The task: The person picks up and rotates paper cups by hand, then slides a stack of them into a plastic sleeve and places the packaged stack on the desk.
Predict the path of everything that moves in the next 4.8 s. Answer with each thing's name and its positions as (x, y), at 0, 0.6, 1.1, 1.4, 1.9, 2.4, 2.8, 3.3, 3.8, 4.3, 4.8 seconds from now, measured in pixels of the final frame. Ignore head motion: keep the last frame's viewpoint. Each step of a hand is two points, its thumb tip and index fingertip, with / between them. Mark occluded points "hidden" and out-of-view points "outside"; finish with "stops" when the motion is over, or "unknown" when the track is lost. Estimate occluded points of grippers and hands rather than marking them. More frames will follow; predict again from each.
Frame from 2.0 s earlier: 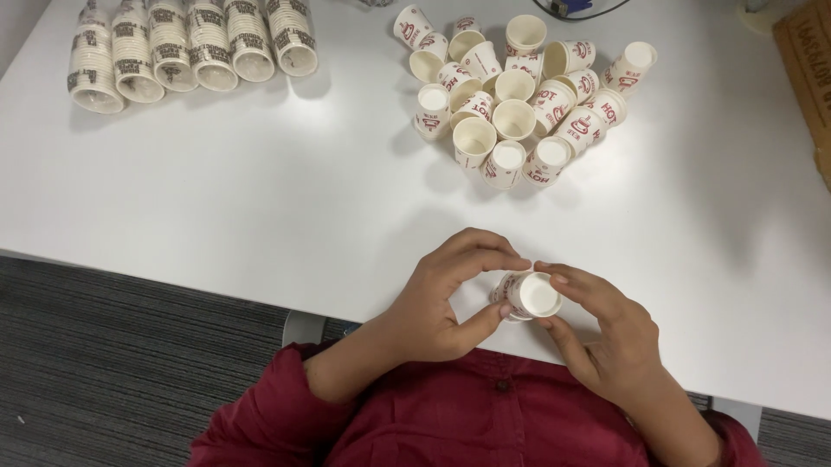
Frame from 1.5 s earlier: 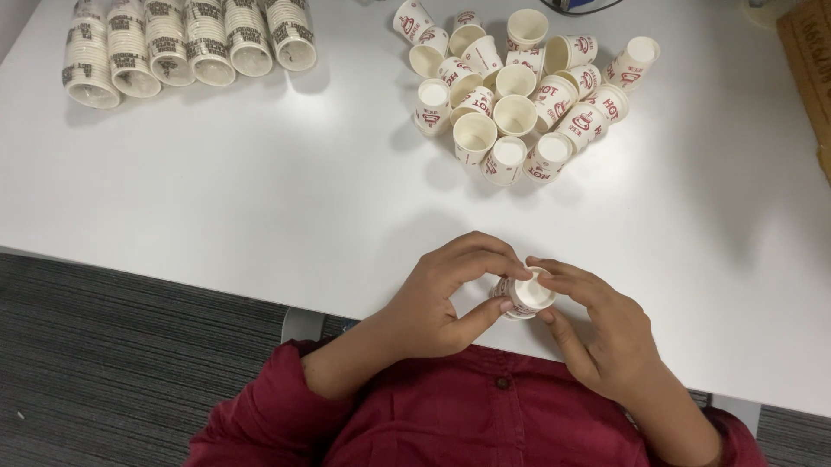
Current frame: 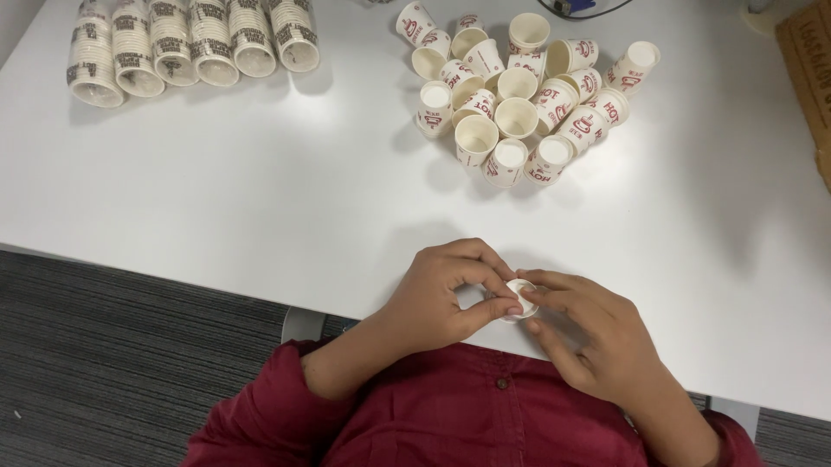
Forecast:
white paper cup with red print: (551, 158) (551, 158) (551, 158) (540, 176) (519, 218) (544, 252) (567, 262) (602, 253) (571, 261) (559, 262) (558, 284)
left hand: (518, 313)/(509, 305) (522, 314)/(520, 291) (488, 251)/(481, 201) (493, 264)/(472, 188) (496, 282)/(504, 216) (479, 334)/(521, 242) (441, 380)/(526, 287) (514, 358)/(520, 243) (513, 353)/(533, 245) (509, 373)/(530, 284) (515, 367)/(539, 287)
right hand: (527, 319)/(527, 294) (542, 307)/(539, 278) (556, 228)/(558, 164) (540, 228)/(546, 185) (532, 235)/(547, 195) (537, 278)/(580, 211) (566, 298)/(590, 231) (585, 280)/(605, 232) (578, 285)/(577, 235) (566, 282)/(562, 240) (542, 312)/(581, 252)

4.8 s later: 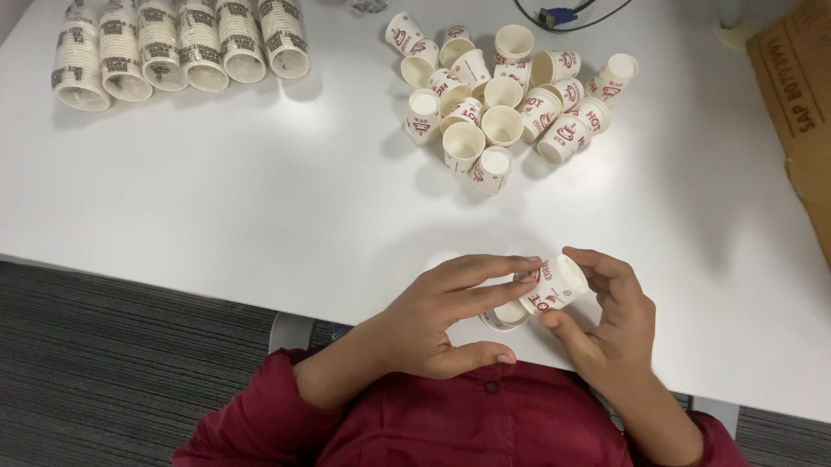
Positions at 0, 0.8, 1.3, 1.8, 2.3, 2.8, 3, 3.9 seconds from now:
white paper cup with red print: (553, 284) (564, 288) (535, 291) (528, 298) (523, 303) (520, 306) (520, 306) (513, 309)
left hand: (513, 365)/(535, 286) (522, 354)/(543, 306) (516, 325)/(518, 278) (512, 320)/(529, 276) (508, 319)/(524, 298) (502, 321)/(520, 301) (499, 323)/(521, 301) (489, 323)/(503, 316)
right hand: (537, 312)/(573, 253) (556, 317)/(589, 266) (544, 304)/(562, 266) (527, 321)/(549, 285) (523, 323)/(543, 293) (522, 323)/(537, 297) (522, 325)/(537, 299) (514, 334)/(531, 309)

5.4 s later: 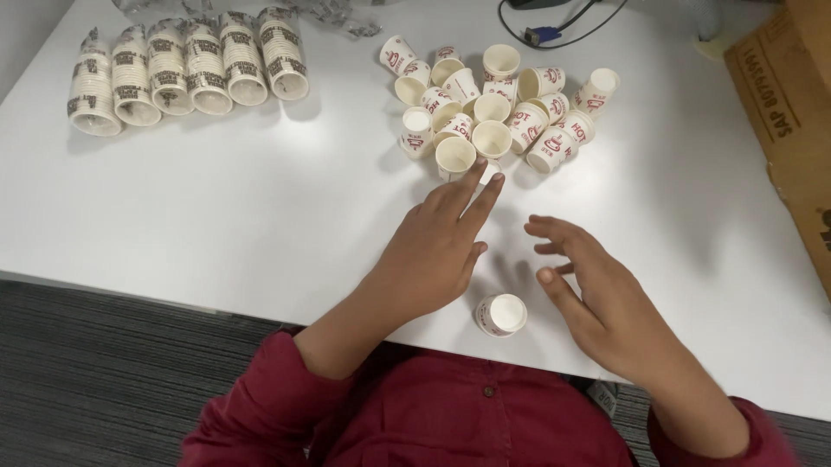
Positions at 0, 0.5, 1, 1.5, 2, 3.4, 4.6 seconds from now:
white paper cup with red print: (486, 178) (500, 238) (533, 268) (551, 271) (545, 273) (520, 305) (507, 308)
left hand: (484, 251)/(495, 179) (487, 257)/(509, 230) (502, 292)/(513, 253) (508, 329)/(521, 302) (508, 317)/(517, 277) (508, 323)/(512, 303) (508, 321)/(494, 319)
right hand: (538, 268)/(533, 224) (517, 258)/(510, 211) (522, 295)/(557, 242) (560, 291)/(575, 249) (548, 296)/(543, 246) (537, 325)/(533, 298) (519, 316)/(523, 311)

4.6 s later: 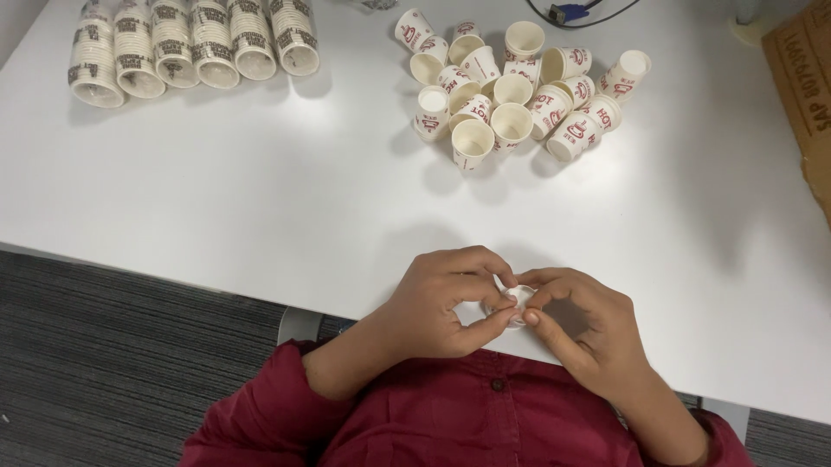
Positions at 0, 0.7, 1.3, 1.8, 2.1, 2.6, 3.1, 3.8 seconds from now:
white paper cup with red print: (471, 148) (471, 148) (491, 191) (529, 225) (588, 235) (581, 261) (576, 260) (564, 279)
white paper cup with red print: (473, 137) (473, 137) (476, 186) (502, 217) (476, 215) (467, 165) (464, 149) (464, 149)
left hand: (517, 319)/(502, 316) (492, 255)/(499, 219) (472, 220)/(486, 207) (486, 230)/(492, 223) (446, 224)/(458, 197) (450, 218)/(452, 178) (495, 246)/(500, 211) (523, 318)/(533, 278)
right hand: (527, 313)/(531, 308) (587, 261)/(556, 238) (548, 256)/(545, 207) (539, 277)/(523, 243) (573, 257)/(592, 228) (565, 285)/(598, 236) (572, 283)/(591, 231) (566, 300)/(585, 246)

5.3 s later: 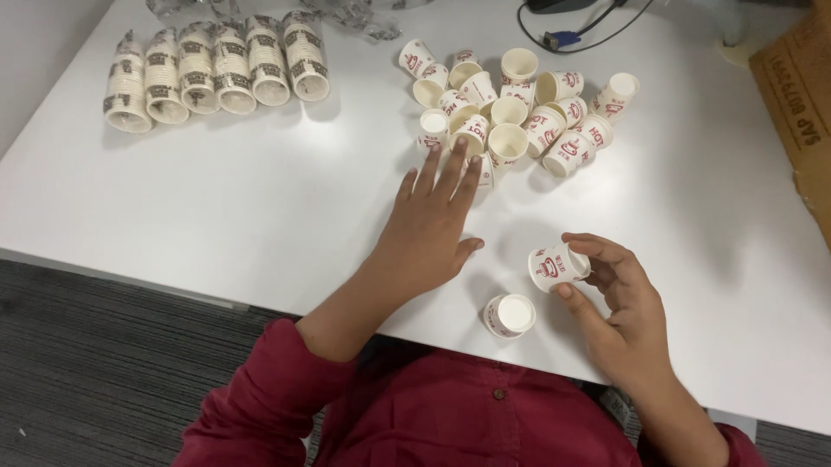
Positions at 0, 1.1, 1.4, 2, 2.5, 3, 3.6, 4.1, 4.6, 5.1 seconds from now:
white paper cup with red print: (509, 315) (509, 315) (513, 308) (529, 296) (526, 305) (511, 315) (503, 315) (500, 317) stops
white paper cup with red print: (558, 266) (559, 317) (559, 317) (559, 317) (559, 317) (559, 317) (559, 317) (559, 317) (559, 285) (538, 283)
white paper cup with red print: (478, 173) hidden hidden (513, 170) (507, 176) stops
left hand: (477, 243)/(474, 159) (526, 184)/(562, 161) (526, 192)/(552, 157) (519, 194)/(519, 146) (491, 301)/(505, 212) (497, 355)/(497, 260) (499, 350)/(503, 274) (494, 351)/(502, 302) (504, 374)/(508, 273) (513, 363)/(526, 319)
right hand: (561, 288)/(573, 247) (512, 363)/(533, 280) (518, 331)/(517, 296) (539, 317)/(535, 286) (530, 327)/(533, 290) (519, 341)/(523, 297) (514, 343)/(520, 298) (506, 347)/(513, 301) (582, 286)/(556, 254) (551, 305)/(552, 254)

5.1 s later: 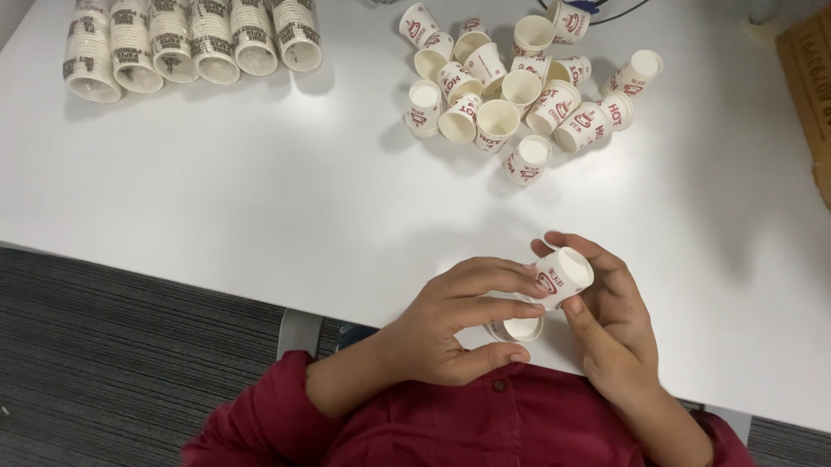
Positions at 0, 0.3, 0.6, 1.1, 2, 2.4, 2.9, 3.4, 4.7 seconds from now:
white paper cup with red print: (560, 278) (558, 285) (540, 293) (536, 314) (506, 302) (506, 302) (506, 302) (506, 302) hidden
white paper cup with red print: (527, 160) (527, 160) (527, 160) (527, 160) (527, 160) (526, 147) (519, 172) (529, 229) (525, 295)
left hand: (524, 357)/(540, 313) (520, 324)/(537, 281) (518, 315)/(531, 275) (516, 333)/(530, 304) (484, 309)/(495, 276) (511, 202)/(512, 133) (501, 200)/(510, 142) (517, 253)/(521, 198) (511, 315)/(520, 286)
right hand: (565, 296)/(568, 241) (574, 300)/(585, 250) (560, 311)/(566, 279) (538, 337)/(547, 298) (550, 334)/(563, 269) (571, 217)/(592, 141) (533, 190)/(541, 141) (552, 246)/(555, 196) (541, 308)/(542, 284)

